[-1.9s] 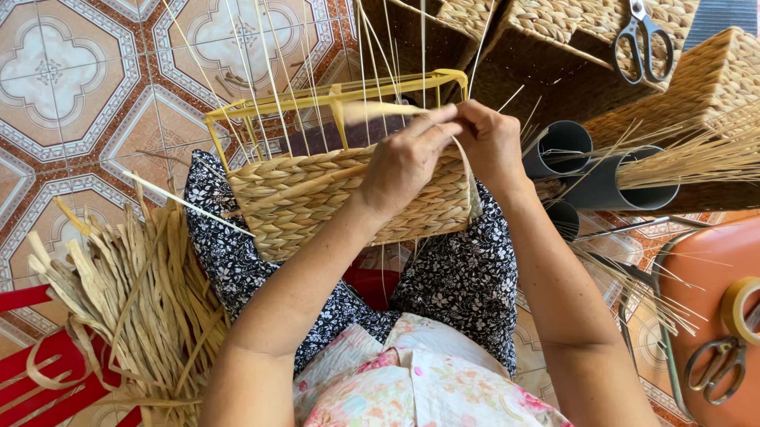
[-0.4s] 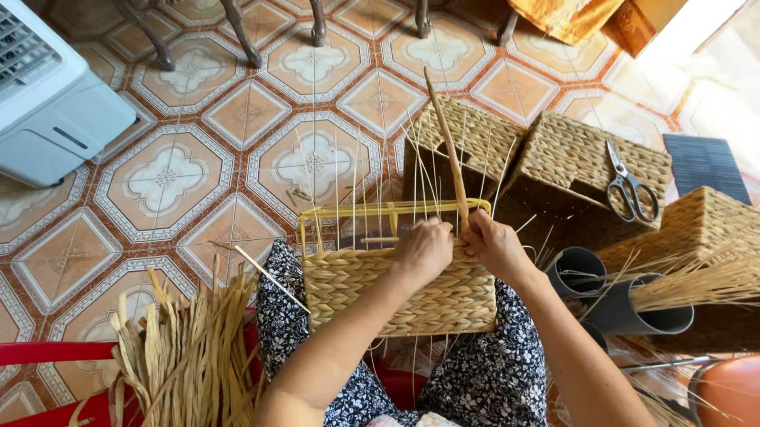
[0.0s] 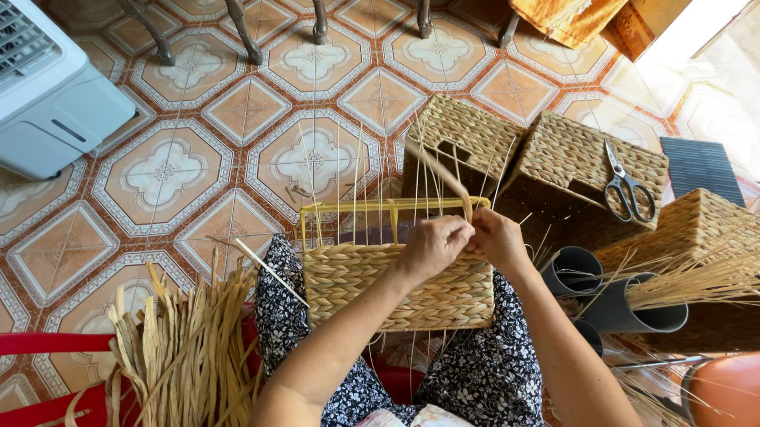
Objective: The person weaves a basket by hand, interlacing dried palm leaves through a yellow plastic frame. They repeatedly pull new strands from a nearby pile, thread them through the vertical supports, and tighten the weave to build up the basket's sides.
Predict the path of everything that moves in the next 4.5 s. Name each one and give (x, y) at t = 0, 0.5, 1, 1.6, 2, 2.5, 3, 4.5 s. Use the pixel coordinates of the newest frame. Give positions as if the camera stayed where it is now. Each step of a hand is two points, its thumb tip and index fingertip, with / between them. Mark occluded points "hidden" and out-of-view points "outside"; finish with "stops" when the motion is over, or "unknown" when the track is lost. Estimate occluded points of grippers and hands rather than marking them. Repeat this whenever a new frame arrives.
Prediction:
partly woven basket on yellow frame: (397, 273) (400, 269) (395, 258) (398, 264) (398, 267) (402, 264) stops
dried palm leaf strand: (437, 170) (438, 254) (446, 236) (350, 198) (358, 185) (429, 260) (333, 242) (419, 242)
dried palm leaf strand: (371, 234) (361, 234) (404, 212) (457, 185) (472, 190) (433, 237) hidden hidden
left hand: (472, 228)/(471, 229) (427, 224)/(423, 229) (425, 244)/(437, 230) (451, 216)/(441, 210) (457, 214)/(452, 221) (416, 240)/(408, 235) (415, 234)/(418, 231) (406, 240)/(405, 234)
right hand: (468, 229)/(468, 226) (466, 231)/(463, 224) (480, 211)/(475, 211) (460, 227)/(463, 224) (465, 227)/(466, 225) (455, 227)/(458, 224) (442, 236)/(441, 225) (429, 239)/(426, 226)

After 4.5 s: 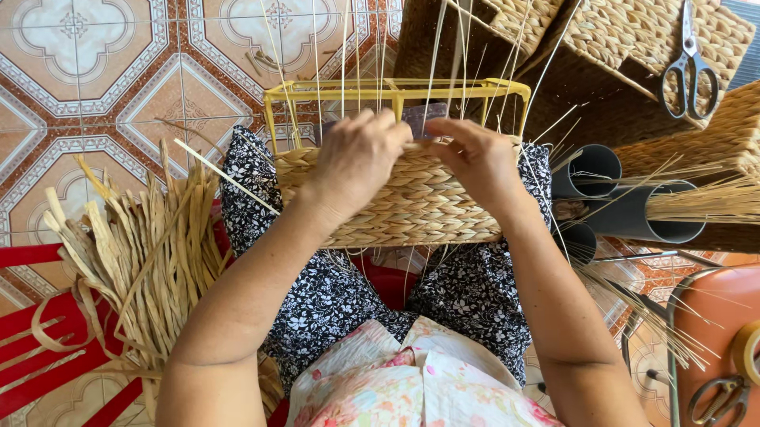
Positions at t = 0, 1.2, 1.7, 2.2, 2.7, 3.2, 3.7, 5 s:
partly woven basket on yellow frame: (398, 172) (403, 171) (401, 172) (398, 171) (392, 179) (397, 191) (396, 192) (391, 185)
dried palm leaf strand: (416, 147) (407, 155) (354, 192) (354, 192) (354, 192) (354, 192) (354, 192) (400, 181)
long dried palm leaf strand: hidden hidden hidden hidden (161, 180) outside (283, 195) (259, 268)
left hand: (401, 147)/(400, 139) (389, 145)/(380, 154) (134, 219)/(130, 212) (201, 228)/(196, 227) (169, 198)/(168, 205) outside (285, 204)/(300, 202) (401, 159)/(395, 158)
right hand: (432, 147)/(429, 130) (425, 130)/(431, 126) (400, 235)/(399, 232) (383, 245)/(377, 236) (379, 244)/(373, 230) (384, 255)/(378, 240) (380, 262)/(374, 243) (432, 170)/(432, 168)

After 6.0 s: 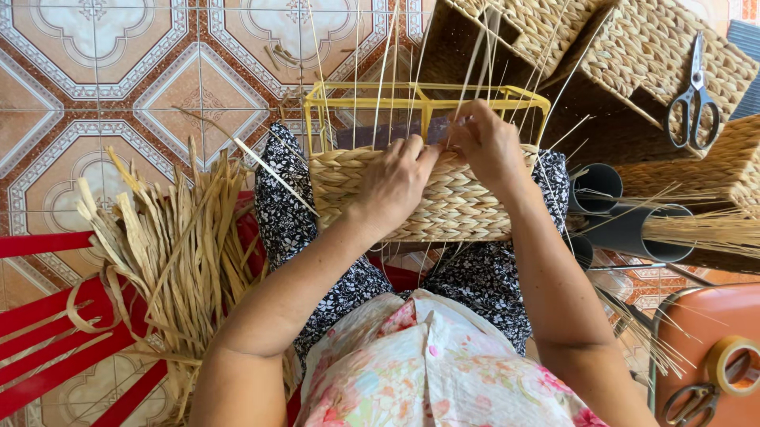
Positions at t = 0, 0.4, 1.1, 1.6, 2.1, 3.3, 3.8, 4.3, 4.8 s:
dried palm leaf strand: (413, 149) (403, 141) (462, 67) (455, 107) (407, 128) (396, 132) hidden hidden hidden
long dried palm leaf strand: (343, 220) (362, 212) (383, 241) (390, 236) (379, 237) hidden (456, 200) (376, 195) (278, 207)
left hand: (422, 161)/(431, 144) (402, 127)/(384, 117) (411, 129)/(419, 132) (405, 141)/(403, 140) (387, 137)/(392, 139) (388, 120)/(374, 109) (418, 123)/(412, 121) (358, 151)/(353, 145) (388, 156)/(384, 149)
right hand: (459, 122)/(459, 121) (428, 145)/(430, 142) (434, 135)/(437, 133) (441, 137)/(440, 129) (512, 146)/(504, 143) (410, 142)/(413, 135) (429, 142)/(433, 129) (416, 140)/(411, 144) (425, 130)/(422, 127)

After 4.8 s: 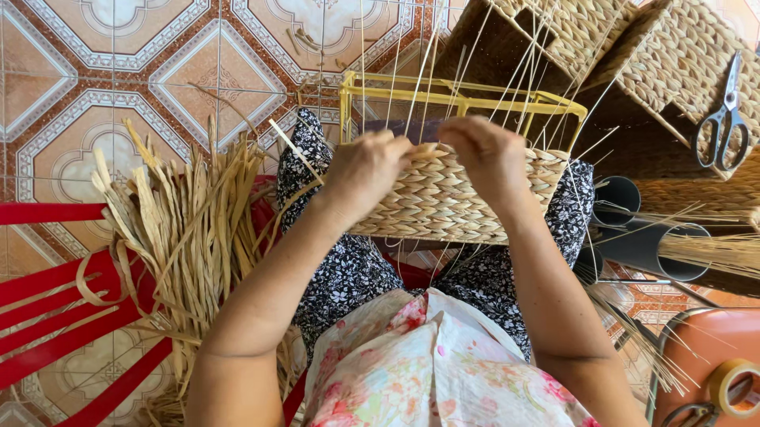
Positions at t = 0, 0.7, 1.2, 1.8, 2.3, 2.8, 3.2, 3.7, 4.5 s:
long dried palm leaf strand: (297, 196) (425, 104) (403, 146) (325, 206) (325, 206) (325, 206) (325, 206) (321, 205) (315, 203)
long dried palm leaf strand: hidden hidden hidden hidden (184, 166) (359, 192) (365, 184) (419, 145) (333, 182)
left hand: (411, 154)/(408, 146) (441, 137)/(436, 132) (389, 141)/(378, 136) (233, 200)/(223, 202) (176, 180)/(185, 178) (340, 206)/(343, 188) (322, 166)/(324, 154) (415, 148)/(416, 138) (425, 145)/(419, 145)
right hand: (452, 131)/(449, 128) (435, 131)/(434, 127) (432, 132)/(434, 132) (484, 170)/(478, 168) (463, 176)/(454, 173) (402, 208)/(406, 187) (431, 188)/(436, 187) (443, 139)/(448, 117) (436, 168)/(439, 164)

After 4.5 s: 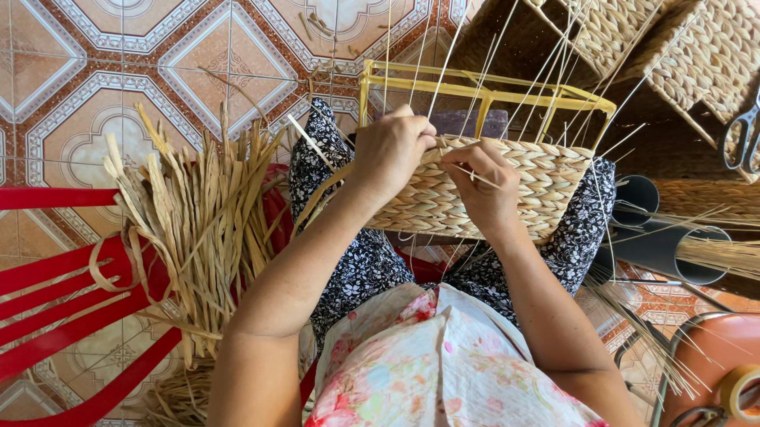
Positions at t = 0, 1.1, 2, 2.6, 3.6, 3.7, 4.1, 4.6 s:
long dried palm leaf strand: (318, 196) (410, 137) (354, 234) (366, 210) (314, 257) (326, 230) (376, 112) (334, 87)
long dried palm leaf strand: (338, 176) (409, 135) (385, 69) (333, 144) hidden hidden hidden hidden
left hand: (434, 139)/(427, 140) (406, 154)/(387, 160) (410, 131)/(421, 116) (390, 91)/(405, 99) (391, 135)/(389, 128) (388, 128)/(381, 127) (415, 154)/(404, 151) (387, 88)/(385, 87)
right hand: (445, 164)/(448, 160) (422, 147)/(417, 132) (435, 126)/(440, 122) (438, 118)/(438, 118) (413, 138)/(408, 124) (403, 136)/(402, 124) (414, 121)/(417, 115) (423, 117)/(421, 113)

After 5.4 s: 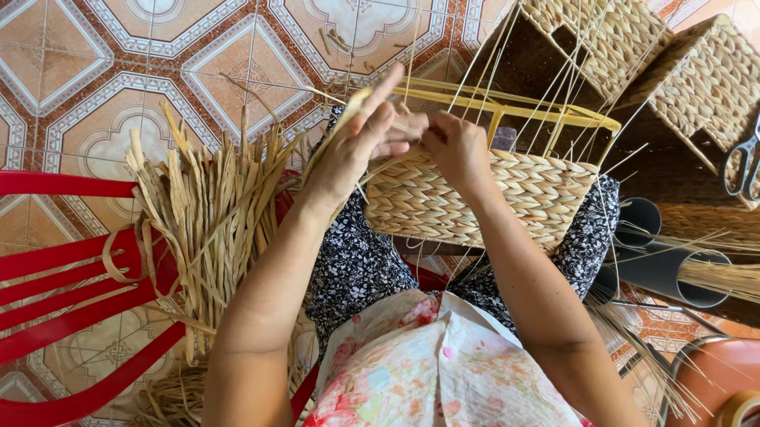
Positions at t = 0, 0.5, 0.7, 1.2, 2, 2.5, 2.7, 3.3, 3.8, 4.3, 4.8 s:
long dried palm leaf strand: (378, 170) (395, 160) (378, 162) (401, 140) (331, 146) (300, 64) (384, 27) (384, 139) (364, 137) hidden hidden
long dried palm leaf strand: (338, 125) (334, 199) (286, 133) (293, 165) (301, 201) hidden hidden hidden hidden (332, 90) (327, 145)
left hand: (380, 113)/(392, 71) (405, 149)/(396, 94) (325, 114)/(315, 59) (391, 137)/(384, 129) (292, 151)/(300, 153) (395, 110)/(399, 103) (392, 85)/(395, 97) (366, 141)/(357, 119) (355, 134)/(348, 135) (373, 128)/(371, 112) (367, 110)/(379, 105)
right hand: (425, 128)/(424, 126) (419, 129)/(413, 123) (419, 130)/(415, 130) (428, 122)/(429, 119) (399, 139)/(390, 131) (414, 122)/(416, 115) (414, 122)/(415, 119) (399, 121)/(405, 117) (375, 137)/(376, 128) (393, 115)/(401, 108) (375, 123)/(379, 120)

